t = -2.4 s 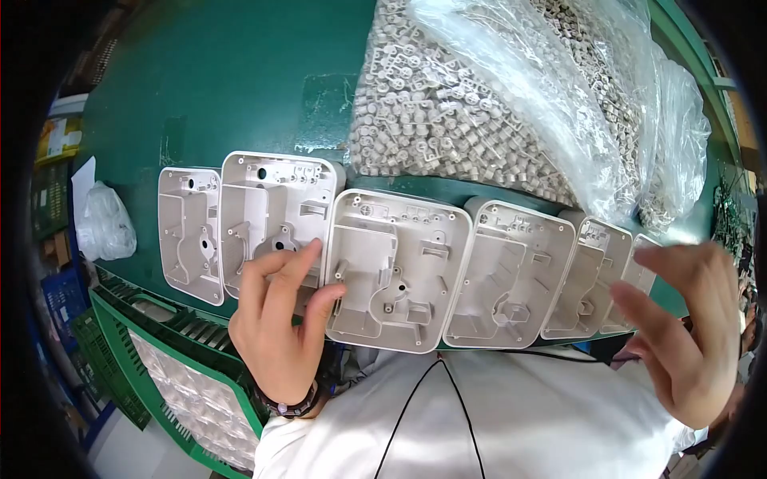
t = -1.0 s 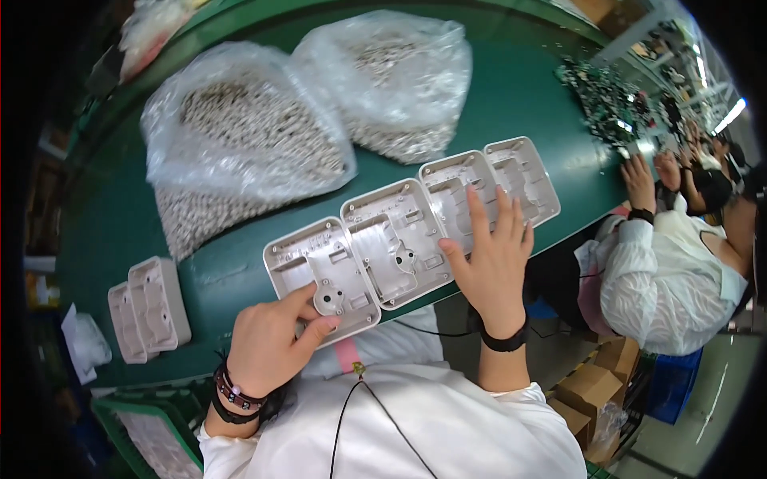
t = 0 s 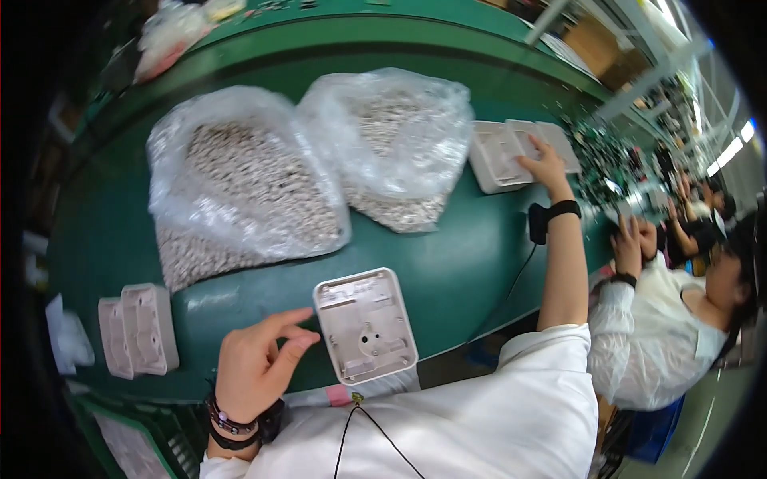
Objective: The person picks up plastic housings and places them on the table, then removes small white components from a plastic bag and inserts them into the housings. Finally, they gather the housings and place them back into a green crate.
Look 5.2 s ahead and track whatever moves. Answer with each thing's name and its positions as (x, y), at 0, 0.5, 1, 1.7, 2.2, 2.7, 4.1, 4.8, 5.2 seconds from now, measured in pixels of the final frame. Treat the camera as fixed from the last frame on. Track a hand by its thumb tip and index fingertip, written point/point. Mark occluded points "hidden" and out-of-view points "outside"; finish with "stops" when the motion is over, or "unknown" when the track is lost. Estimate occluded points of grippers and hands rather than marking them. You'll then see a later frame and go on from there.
white plastic housing: (114, 336) (113, 318) (131, 336) (226, 338) (255, 337) stops
white plastic housing: (149, 328) (160, 318) (178, 329) (304, 323) (330, 320) (330, 320) (330, 320) (333, 331) (331, 329)
white plastic housing: (364, 326) (364, 326) (373, 322) (386, 318) (405, 316) stops
left hand: (307, 341)/(305, 316) (121, 320)/(112, 318) (153, 341)/(143, 335) (270, 338)/(252, 327) (340, 386)/(320, 332) (347, 417)/(375, 337) (309, 402)/(307, 399) (297, 372)/(296, 344) (297, 371)/(296, 345)
right hand: (518, 160)/(528, 137) (509, 205)/(514, 168) (417, 330)/(406, 302) (426, 327)/(415, 302) (420, 363)/(426, 338) (348, 395)/(344, 385) (330, 406)/(324, 405) (318, 289)/(313, 287) (333, 289)/(319, 292)

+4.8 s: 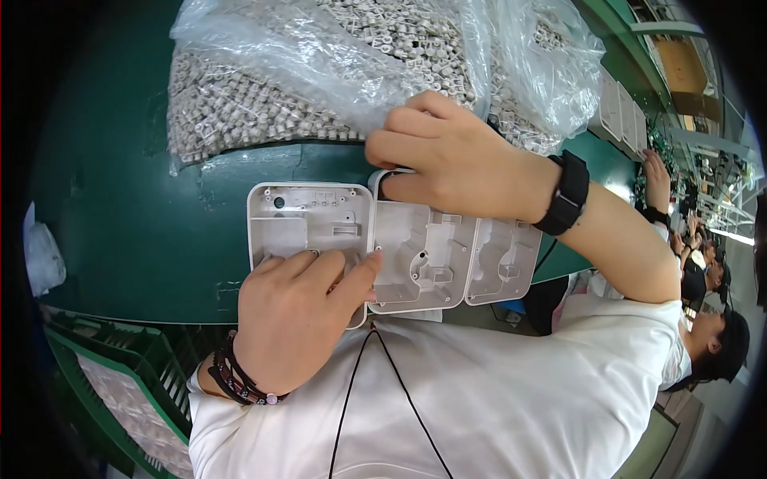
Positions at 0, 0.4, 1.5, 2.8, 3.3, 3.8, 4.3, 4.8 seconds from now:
white plastic housing: (309, 239) (309, 239) (297, 260) (321, 254) (400, 237) (524, 222) (590, 164) hidden
white plastic housing: (419, 249) (422, 248) (352, 322) (419, 243) (499, 225) (580, 209) (606, 138) hidden
white plastic housing: (503, 257) (503, 257) hidden (502, 241) (572, 243) (619, 228) hidden hidden
left hand: (363, 299)/(372, 262) (363, 297)/(369, 262) (276, 320)/(223, 221) (282, 296)/(255, 247) (366, 302)/(351, 238) (475, 331)/(498, 278) (447, 310)/(454, 267) (156, 425)/(136, 409)
right hand: (413, 192)/(407, 187) (441, 198)/(419, 197) (341, 292)/(311, 292) (493, 273)/(488, 241) (465, 255)/(519, 209) (557, 231)/(592, 203) (599, 170)/(618, 152) (638, 107)/(677, 90)

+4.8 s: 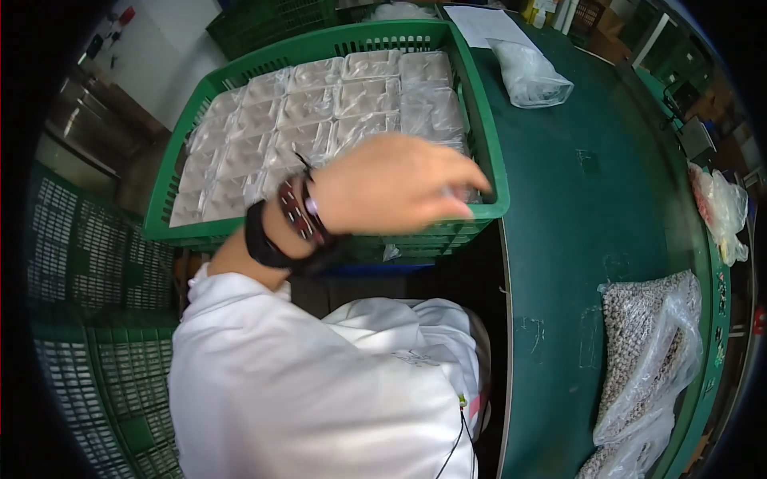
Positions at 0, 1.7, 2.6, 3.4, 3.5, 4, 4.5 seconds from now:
clear plastic bag: (455, 192) (385, 75) (466, 121) (365, 149) (362, 147) (369, 149) (368, 156)
left hand: (459, 212)/(474, 189) (348, 13)/(350, 15) (459, 166)/(471, 169) (327, 96)/(350, 115) (332, 99)/(354, 114) (353, 105)/(366, 115) (361, 119)/(369, 132)

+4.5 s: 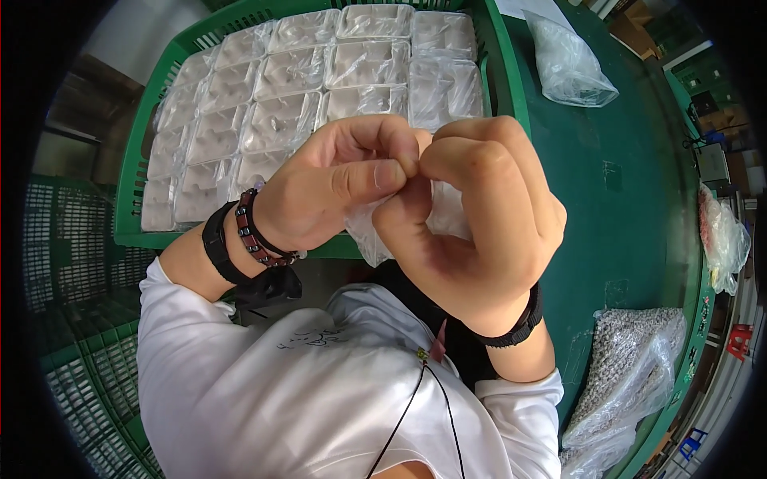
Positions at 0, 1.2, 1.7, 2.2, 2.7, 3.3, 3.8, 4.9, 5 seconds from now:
white plastic housing: (363, 181) (363, 181) (363, 181) (363, 181) (363, 181) (358, 182) (339, 174) stops
clear plastic bag: (395, 225) (519, 286) (518, 290) (518, 288) (519, 290) (518, 286) (517, 282) (445, 299) (452, 301)
clear plastic bag: hidden (358, 179) (357, 181) (359, 181) (358, 181) (357, 180) (286, 147) (488, 335) (489, 331)
clear plastic bag: hidden (271, 189) (271, 189) (271, 189) (271, 189) (271, 189) (271, 189) (259, 188) (252, 177)
left hand: (392, 171)/(398, 181) (345, 153)/(339, 140) (312, 158)/(307, 141) (295, 158)/(304, 145) (291, 168)/(295, 157) (304, 147)/(294, 143) (249, 83)/(251, 91) (229, 158)/(225, 153) (218, 143)/(213, 140)
right hand: (420, 177)/(433, 164) (456, 309)/(467, 267) (465, 306)/(476, 263) (467, 298)/(474, 261) (470, 298)/(475, 261) unknown

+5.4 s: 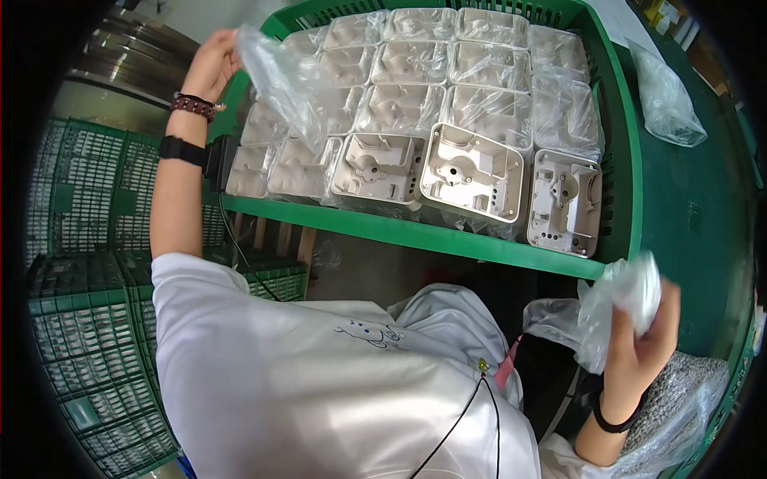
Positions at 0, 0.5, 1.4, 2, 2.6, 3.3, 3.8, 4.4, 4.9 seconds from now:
white plastic housing: (302, 168) (302, 168) (338, 173) (326, 163) (316, 165) stops
clear plastic bag: (587, 321) (569, 339) (559, 356) (562, 359) (556, 352) (561, 353) (560, 361) (556, 360) (555, 365)
clear plastic bag: (623, 302) (599, 326) (596, 336) (606, 335) (594, 328) (603, 331) (592, 342) (589, 339) (588, 346)
clear plastic bag: (285, 86) (514, 287) (530, 310) (533, 306) (527, 305) (534, 305) stops
clear plastic bag: (302, 168) (302, 168) (326, 169) (302, 148) (222, 78) hidden hidden (225, 123) (239, 143)
clear plastic bag: (248, 171) (248, 171) (248, 171) (248, 171) (248, 171) (248, 171) (248, 171) (248, 171) (254, 152)
left hand: (253, 38)/(258, 41) (310, 105)/(312, 100) (297, 146)/(301, 145) (272, 105)/(273, 113) (229, 127)/(229, 121) (223, 143)/(225, 137) (235, 149)/(236, 142) (257, 142)/(257, 131) (264, 130)/(267, 121)
right hand: (616, 307)/(638, 281) (582, 340)/(586, 302) (583, 343)/(588, 327) (592, 342)/(597, 326) (582, 339)/(587, 322) (590, 337)/(595, 322) (584, 345)/(586, 338) (576, 348)/(580, 340) (577, 351)/(582, 345)

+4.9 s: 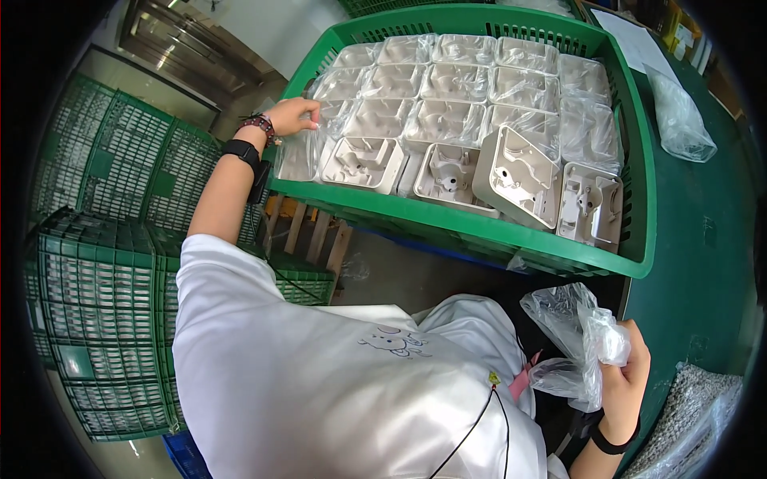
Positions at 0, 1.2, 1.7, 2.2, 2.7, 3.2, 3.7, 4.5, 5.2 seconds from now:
white plastic housing: (518, 177) (518, 177) (518, 177) (518, 177) (495, 183) (509, 203) (503, 202) (513, 199) (513, 199)
clear plastic bag: (578, 362) (563, 363) (624, 340) (716, 387) (730, 367) (739, 338) (739, 334) (736, 348) (737, 351)
clear plastic bag: (558, 311) (536, 334) hidden hidden hidden hidden hidden hidden hidden
clear plastic bag: (288, 139) (286, 28) hidden hidden hidden hidden hidden hidden hidden
clear plastic bag: (301, 150) (286, 29) hidden hidden hidden hidden hidden hidden hidden
left hand: (312, 131)/(316, 123) (265, 61)/(261, 48) outside (577, 185)/(595, 150) (487, 141)/(487, 135) (502, 156)/(490, 159) (487, 179)/(461, 165) (596, 169)/(593, 157) (610, 133)/(606, 141)
right hand: (599, 347)/(604, 341) (596, 352)/(613, 331) (614, 397)/(701, 364) unknown

